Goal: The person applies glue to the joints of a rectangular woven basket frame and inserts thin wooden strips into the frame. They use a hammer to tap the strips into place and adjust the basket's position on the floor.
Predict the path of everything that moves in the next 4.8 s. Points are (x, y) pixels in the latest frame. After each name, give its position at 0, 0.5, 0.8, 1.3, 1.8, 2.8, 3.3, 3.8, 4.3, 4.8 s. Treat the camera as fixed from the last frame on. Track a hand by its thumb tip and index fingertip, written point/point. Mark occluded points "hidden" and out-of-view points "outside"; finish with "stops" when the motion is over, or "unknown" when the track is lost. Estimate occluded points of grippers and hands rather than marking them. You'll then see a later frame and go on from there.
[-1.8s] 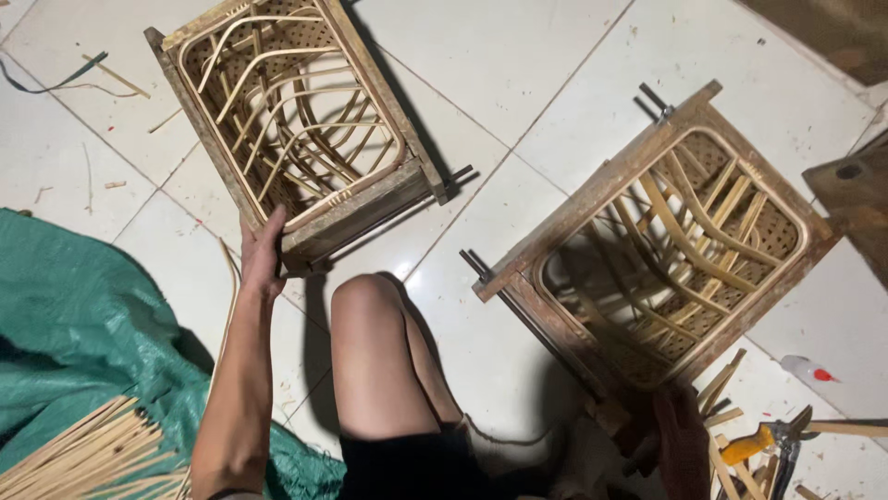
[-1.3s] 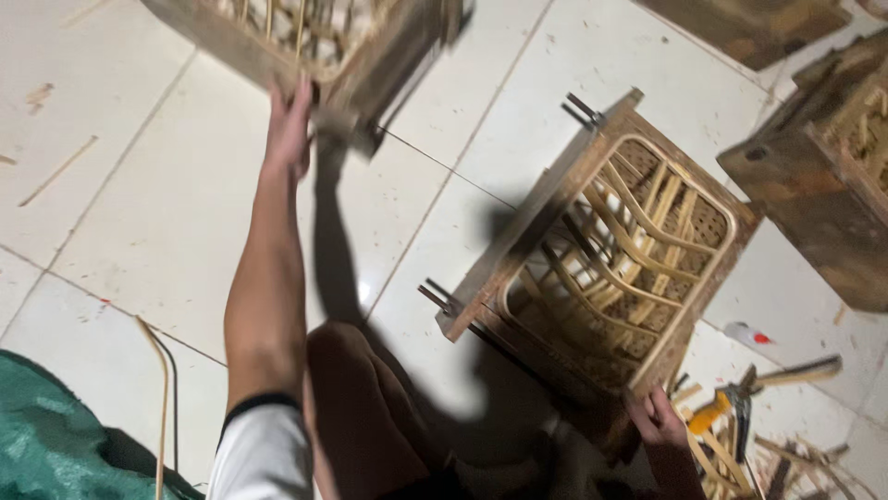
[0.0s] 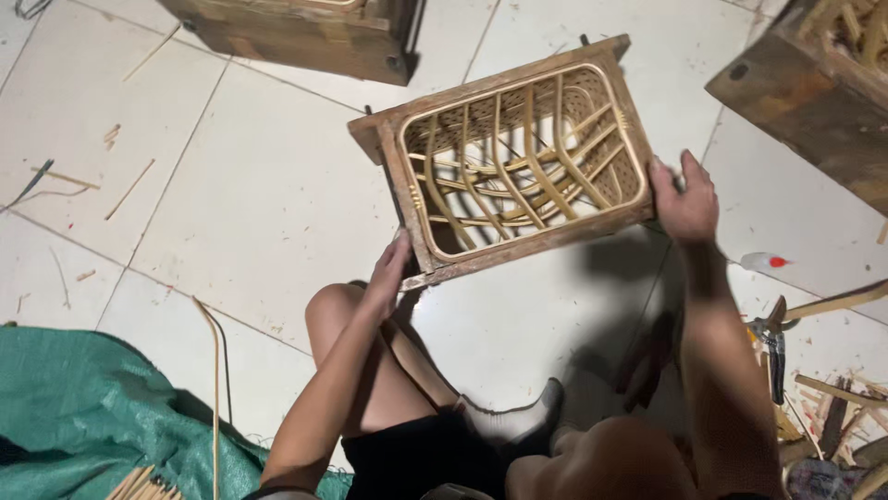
woven basket in wooden mold with crisscrossed braces: (511, 164) (482, 169) (394, 179) (227, 159) (235, 166) stops
woven basket in wooden mold with six braces: (821, 90) (821, 90) (821, 90) (821, 90) (821, 90) outside (868, 95) (698, 165) (616, 228) (584, 213)
left hand: (401, 230)/(399, 232) (348, 204)/(355, 210) (235, 215)/(265, 228) (200, 254)/(159, 252) (343, 292)/(325, 276) (334, 309)/(316, 292) (335, 296)/(319, 281) (358, 294)/(345, 273) (525, 273)/(523, 218) (535, 312)/(512, 273)
right hand: (650, 167)/(672, 154) (583, 223)/(591, 227) (492, 249)/(501, 245) (359, 256)/(359, 209) (546, 183)/(564, 158) (747, 42)/(790, 62) (695, 160)/(722, 162) (573, 239)/(592, 224) (579, 318)/(645, 284) (624, 313)/(630, 284)

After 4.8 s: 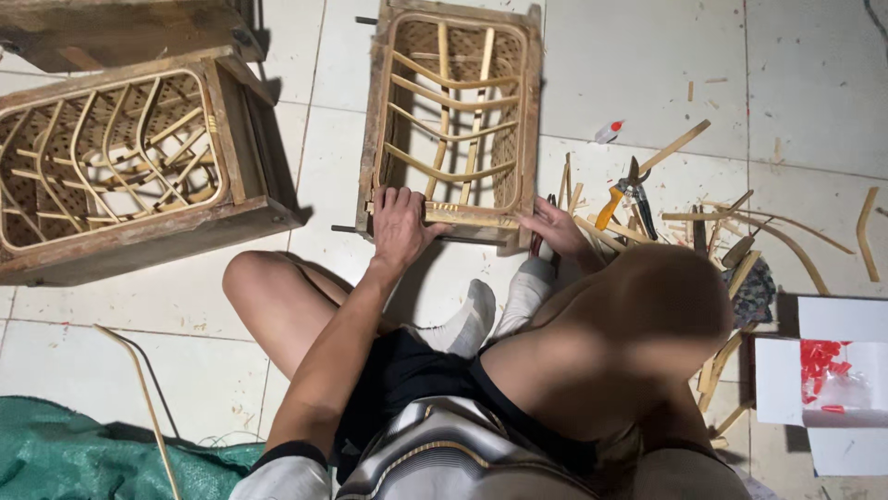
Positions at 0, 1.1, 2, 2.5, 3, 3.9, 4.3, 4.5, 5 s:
woven basket in wooden mold with six braces: (452, 118) (518, 138) (476, 124) (473, 112) (463, 88) (444, 89) (435, 97) (429, 103) (436, 107)
small dark hammer: hidden hidden (533, 166) (531, 123) (513, 45) (441, 25) (375, 32) (367, 55) (383, 195)
left hand: (449, 232)/(419, 204) (440, 259)/(453, 232) (381, 215)/(365, 203) (382, 211)/(366, 203) (378, 204)/(364, 198) (375, 199)/(364, 195) (376, 197)/(364, 191) (375, 200)/(364, 196) (315, 206)/(335, 201)
right hand: (525, 221)/(524, 200) (576, 328)/(584, 317) (559, 178)/(552, 168) (552, 125)/(541, 121) (533, 52)/(526, 43) (459, 30)/(449, 29) (398, 36)/(387, 32) (384, 54)/(371, 59) (411, 191)/(396, 181)

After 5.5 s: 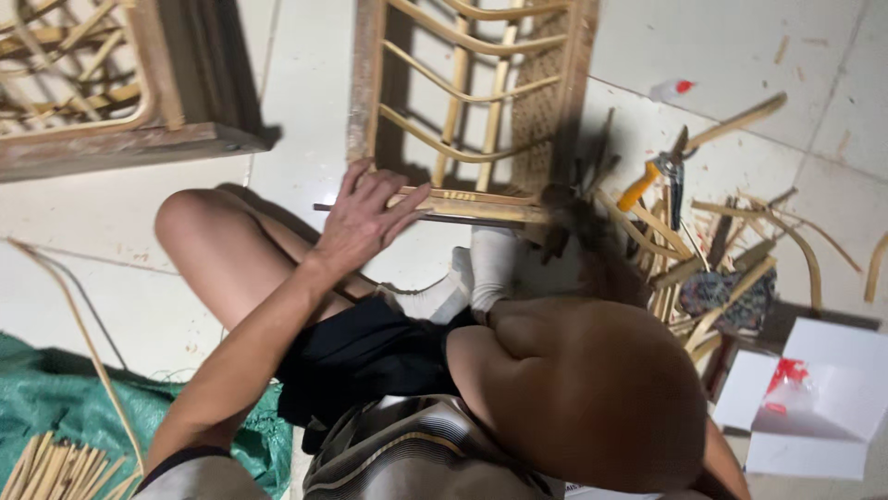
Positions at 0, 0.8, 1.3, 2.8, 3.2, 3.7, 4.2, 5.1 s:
woven basket in wooden mold with six braces: (472, 83) (487, 84) (499, 61) (480, 22) stops
small dark hammer: (558, 215) (537, 314) stops
small glue bottle with red nozzle: (672, 90) (672, 90) (672, 90) outside outside outside outside outside
left hand: (419, 217)/(428, 182) (425, 225)/(420, 184) (428, 226)/(424, 187) (387, 182)/(360, 143) stops
right hand: (586, 268)/(584, 252) (523, 352)/(527, 338) (616, 250)/(617, 249) outside outside outside outside outside

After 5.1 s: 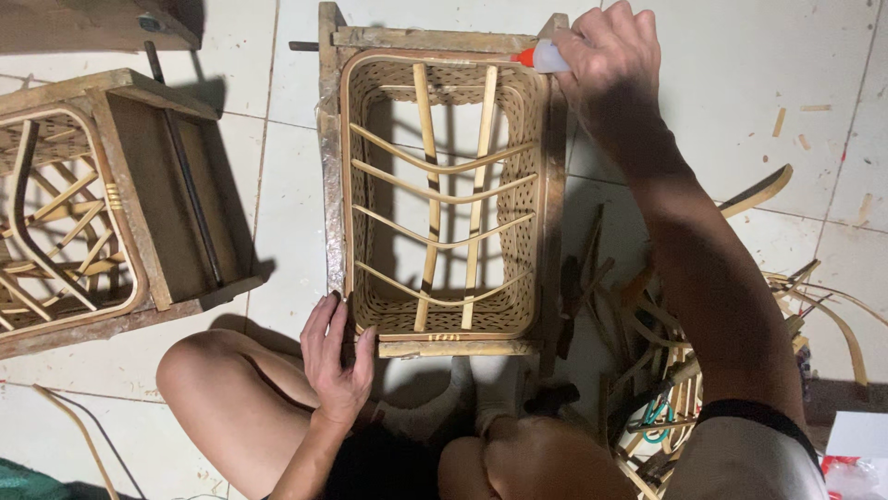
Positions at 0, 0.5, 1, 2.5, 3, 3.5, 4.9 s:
woven basket in wooden mold with six braces: (441, 194) (446, 195) (445, 196) (445, 202) (444, 204) (447, 208) (443, 237)
small glue bottle with red nozzle: (547, 57) (606, 93) (563, 162) (563, 199) (561, 227) (557, 252) (551, 357)
left hand: (369, 327)/(341, 303) (369, 327)/(341, 305) (366, 325)/(340, 303) (367, 327)/(341, 306) (365, 329)/(340, 308) (365, 331)/(340, 312) (364, 342)/(340, 322)
right hand: (568, 60)/(562, 42) (591, 102)/(606, 103) (557, 159)/(561, 179) (562, 195)/(560, 211) (560, 225)/(555, 232) (556, 251)/(552, 262) (551, 354)/(545, 362)

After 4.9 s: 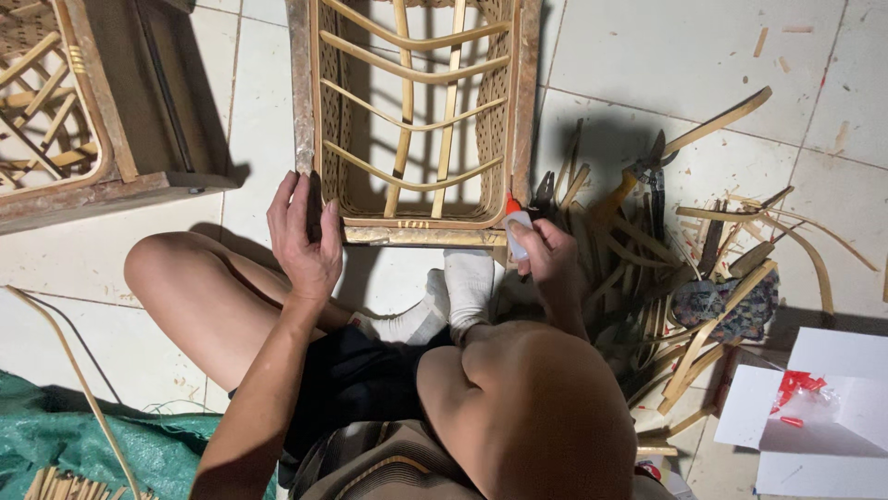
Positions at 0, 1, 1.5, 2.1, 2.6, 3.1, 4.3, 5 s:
woven basket in wooden mold with six braces: (413, 94) (411, 120) (408, 124) (410, 121) (409, 114) (414, 109) (417, 96) (418, 87)
small glue bottle with red nozzle: (518, 229) (513, 242) (510, 245) (492, 242) (471, 238) (449, 235) (414, 234) (401, 218)
left hand: (330, 204)/(304, 176) (428, 245)/(434, 254) (429, 244)/(433, 253) (419, 244)/(424, 251) (402, 243)/(408, 249) (396, 243)/(402, 248) (381, 244)/(388, 245) (365, 242)/(376, 246)
right hand: (518, 226)/(512, 239) (511, 255)/(521, 228) (518, 257)/(518, 230) (502, 256)/(499, 228) (482, 250)/(477, 225) (459, 242)/(450, 221) (425, 245)/(413, 221) (412, 230)/(396, 201)

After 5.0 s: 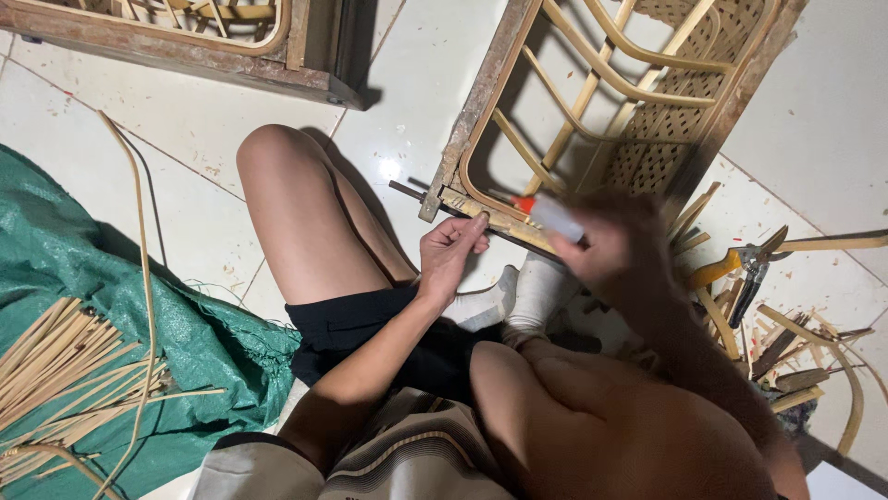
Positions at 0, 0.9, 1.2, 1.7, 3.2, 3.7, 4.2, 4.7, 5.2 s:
woven basket in wooden mold with six braces: (610, 100) (615, 111) (615, 111) (618, 107) (608, 96) (604, 85) (603, 74) (597, 74) (593, 76)
small glue bottle with red nozzle: (552, 217) (501, 116) (518, 87) (541, 53) outside outside outside outside outside
left hand: (480, 221)/(485, 230) (477, 224)/(480, 235) (477, 224)/(480, 237) (478, 222)/(480, 236) (471, 218)/(474, 223) (472, 214)/(474, 214) (470, 211)/(472, 214) stops
right hand: (556, 233)/(557, 199) (521, 109)/(502, 93) (539, 66)/(523, 56) (561, 32)/(548, 20) outside unknown

